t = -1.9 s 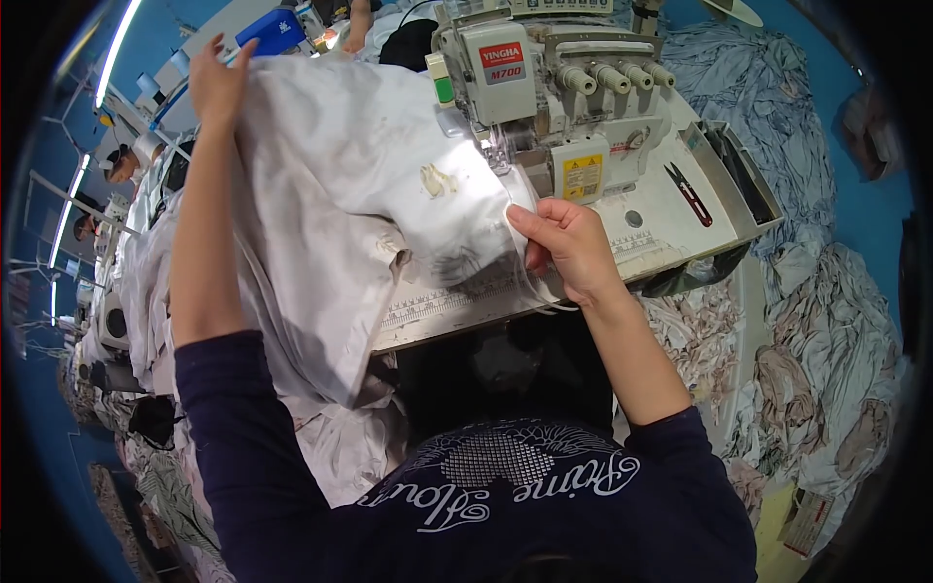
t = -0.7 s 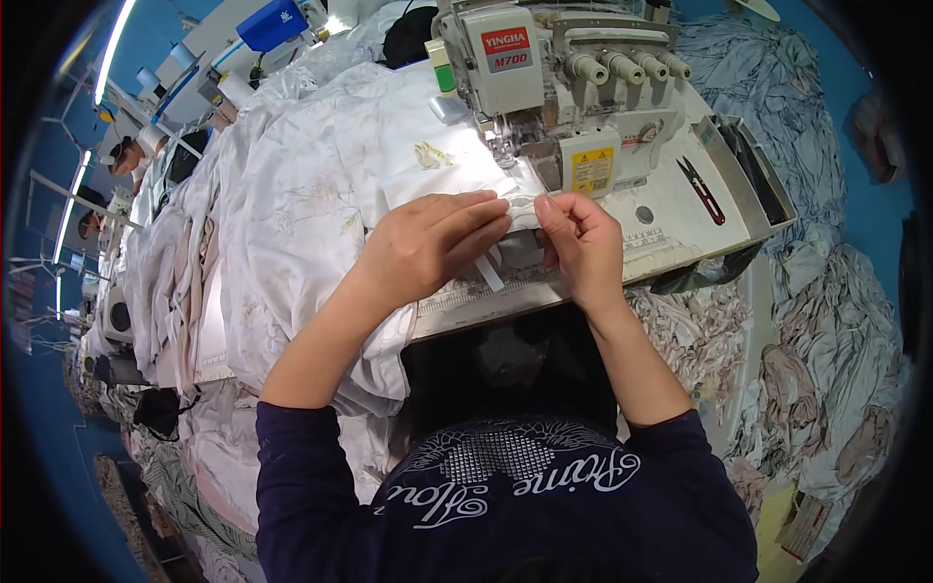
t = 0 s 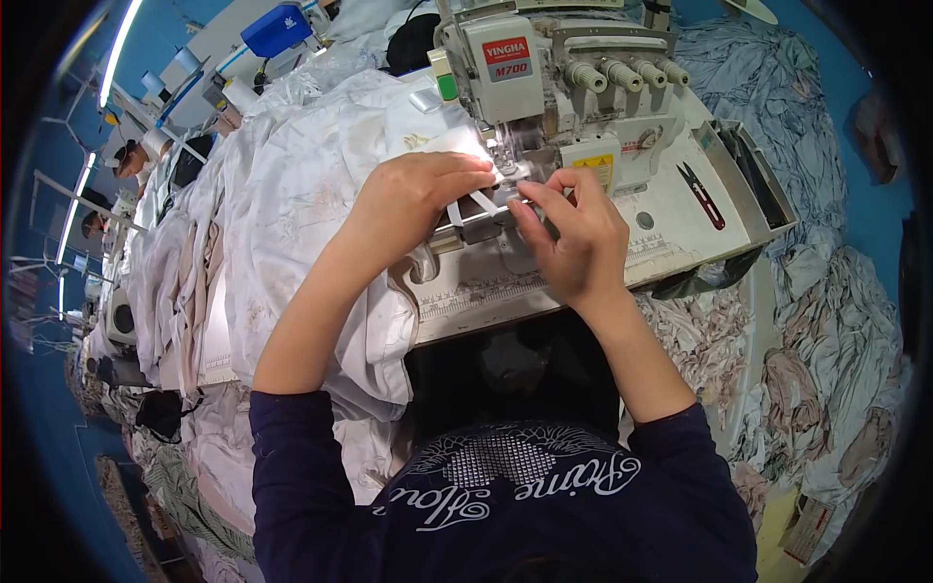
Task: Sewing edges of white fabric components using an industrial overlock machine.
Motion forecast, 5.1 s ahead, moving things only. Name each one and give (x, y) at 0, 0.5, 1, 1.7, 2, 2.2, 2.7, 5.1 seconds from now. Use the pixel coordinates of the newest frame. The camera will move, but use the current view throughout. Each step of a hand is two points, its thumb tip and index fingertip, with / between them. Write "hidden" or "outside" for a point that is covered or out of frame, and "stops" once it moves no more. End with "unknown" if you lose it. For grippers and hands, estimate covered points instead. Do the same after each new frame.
white and beige fabric cover: (321, 204) (304, 223) (301, 232) (300, 241) (297, 239) (294, 248) (271, 274) hidden
red and black thread snips: (701, 197) (699, 197) (718, 177) (483, 202) (470, 191) (476, 197) (706, 208) hidden
left hand: (455, 194)/(483, 177) (396, 192)/(418, 160) (403, 206)/(412, 178) (400, 206)/(410, 171) (401, 205)/(407, 175) (391, 214)/(391, 183) (319, 255)/(322, 232) unknown
right hand: (525, 208)/(531, 189) (703, 212)/(717, 196) (721, 195)/(725, 184) (519, 202)/(527, 168) (503, 193)/(511, 168) (521, 191)/(523, 162) (710, 213)/(722, 204) (373, 472)/(353, 470)

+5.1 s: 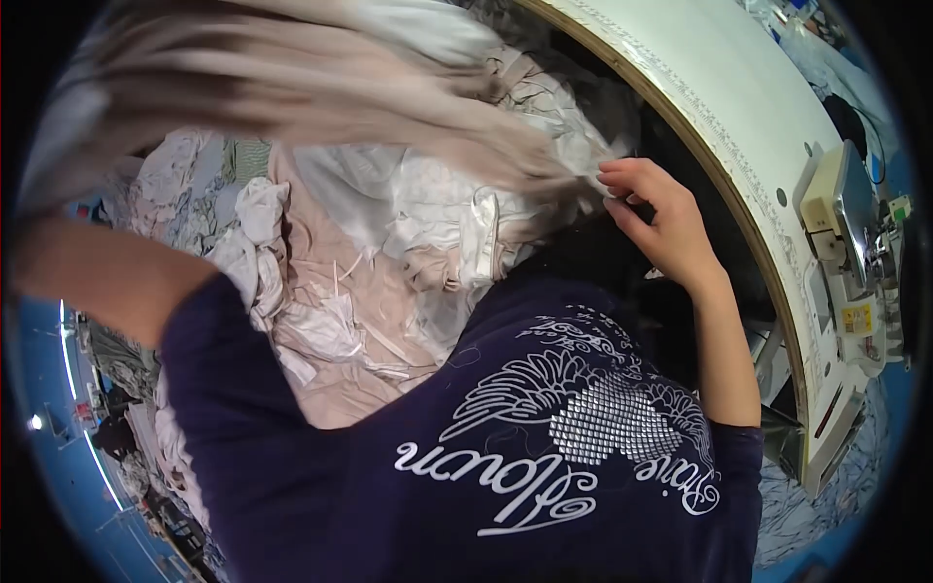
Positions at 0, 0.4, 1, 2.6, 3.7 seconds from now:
white and beige fabric cover: hidden (144, 307) (220, 361) stops
white and beige fabric cover: (459, 211) (459, 211) (453, 140) (484, 106) (549, 8)
right hand: (612, 201)/(605, 175) (584, 231)/(574, 211) (566, 252)/(560, 236) (564, 33)/(566, 24) (857, 96)/(858, 98)

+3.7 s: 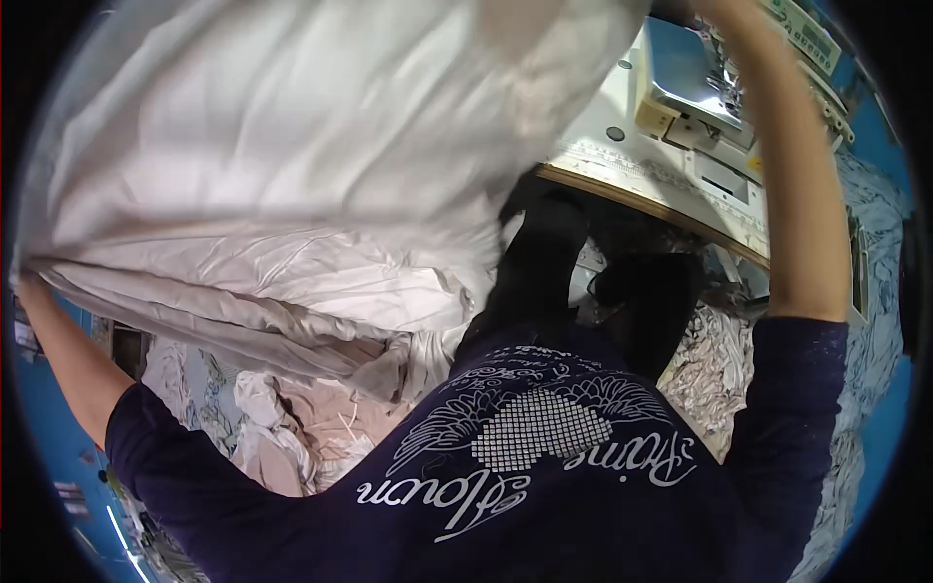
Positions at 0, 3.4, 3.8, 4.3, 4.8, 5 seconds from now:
white and beige fabric cover: (321, 160) (508, 182) (554, 234) (443, 278) (452, 228) (802, 116)
left hand: (71, 148)/(77, 130) (61, 225)/(55, 208) (478, 69)/(526, 50) (587, 257)/(597, 242) (618, 281)/(628, 254) (527, 213)/(528, 190)
right hand: outside (804, 309)/(796, 295) (686, 486)/(687, 473) (617, 305)/(620, 299) (657, 271)/(649, 255) (813, 260)/(811, 257)

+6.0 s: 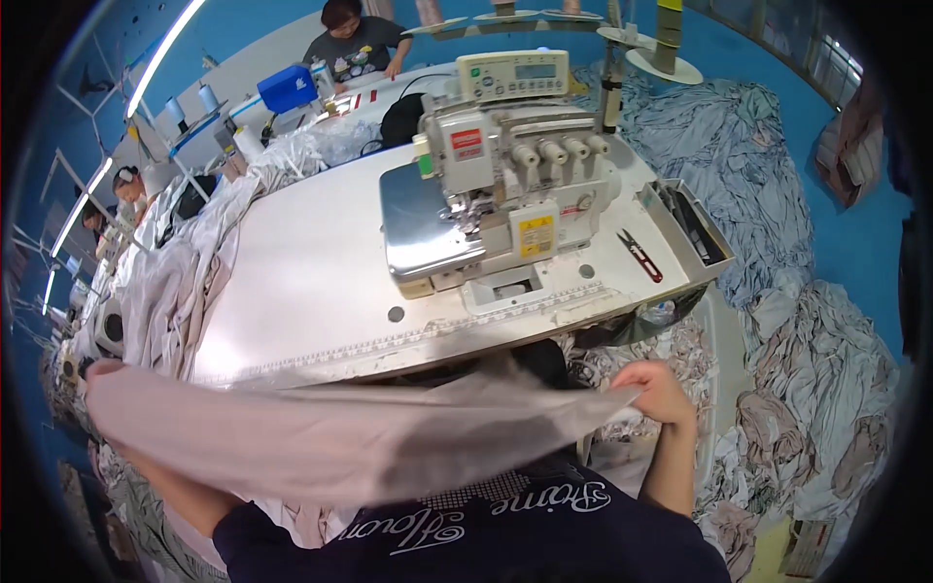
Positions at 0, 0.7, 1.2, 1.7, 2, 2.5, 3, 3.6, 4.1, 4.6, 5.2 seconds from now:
white and beige fabric cover: (364, 430) (362, 331) (377, 321) (385, 325) (387, 325) (383, 326) (388, 332) (393, 331) (408, 297) (404, 295) (394, 287)
left hand: (127, 372)/(127, 366) (430, 251)/(433, 211) (449, 243)/(450, 238) (449, 243)/(448, 239) (448, 239)/(450, 238) (452, 240)/(455, 228) (451, 287)/(468, 273) (437, 277)/(455, 263) (419, 206)/(432, 201) (414, 185)/(409, 181) (372, 195)/(372, 192)
right hand: (617, 397)/(617, 389) (458, 248)/(456, 236) (475, 286)/(485, 250) (488, 242)/(495, 245) (485, 231)/(496, 238) (506, 265)/(513, 251) (497, 304)/(513, 270) (485, 286)/(483, 288) (478, 273)/(485, 283) (485, 272)/(486, 281) (486, 269)/(489, 280)

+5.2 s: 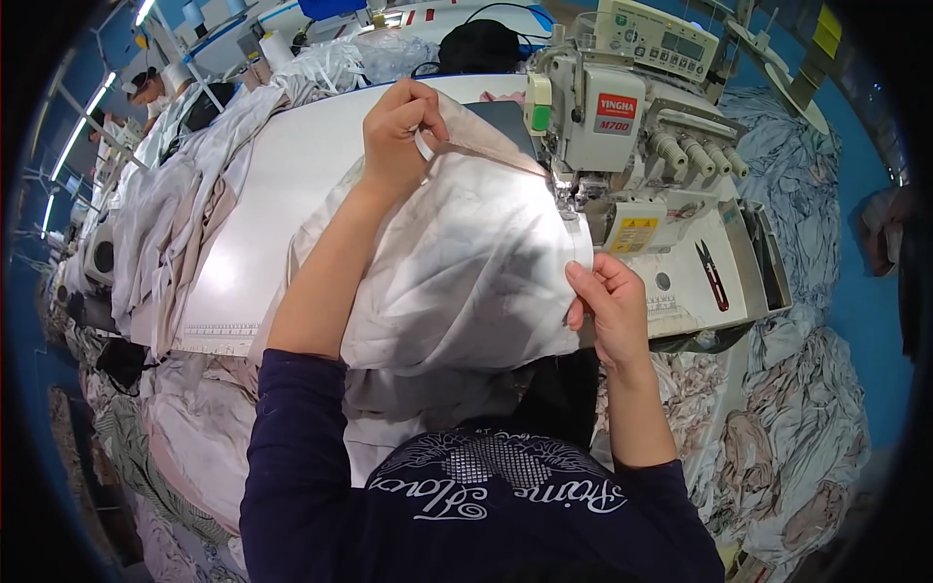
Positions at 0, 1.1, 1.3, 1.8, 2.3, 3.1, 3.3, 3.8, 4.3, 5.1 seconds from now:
white and beige fabric cover: (452, 262) (459, 281) (459, 268) (447, 238) (452, 238) (426, 237) (447, 247) (453, 272) (433, 239) (447, 243)
left hand: (435, 134)/(438, 132) (320, 297)/(285, 283) (301, 219)/(282, 219) (294, 36)/(306, 38) (373, 136)/(378, 82) outside (359, 178)/(353, 148) (302, 155)/(296, 151) (313, 47)/(287, 30) (222, 67)/(219, 49)

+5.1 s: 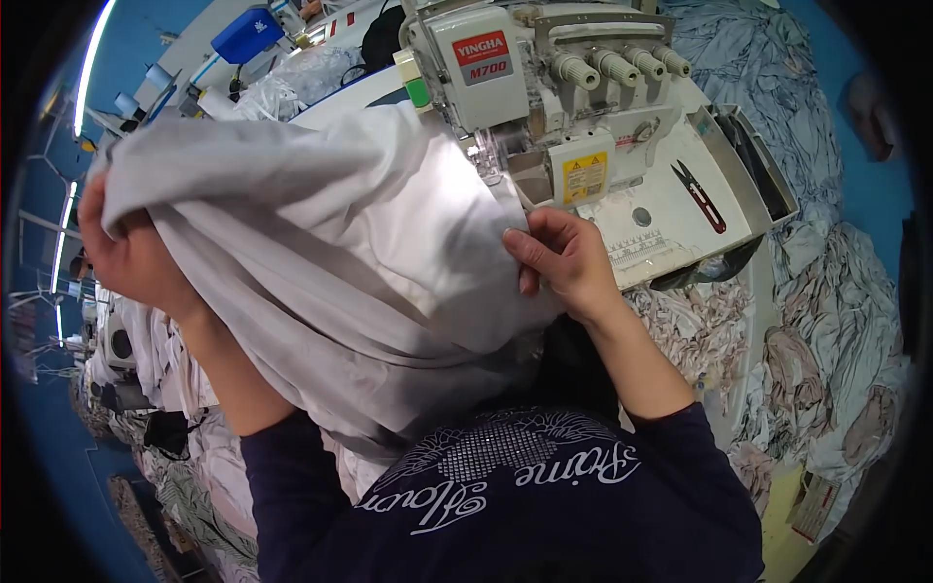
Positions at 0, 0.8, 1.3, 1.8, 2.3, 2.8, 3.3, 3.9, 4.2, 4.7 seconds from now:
white and beige fabric cover: (357, 255) (318, 219) (368, 250) (362, 267) (333, 239) (318, 213) (299, 253) (361, 251) (378, 254) (370, 237)

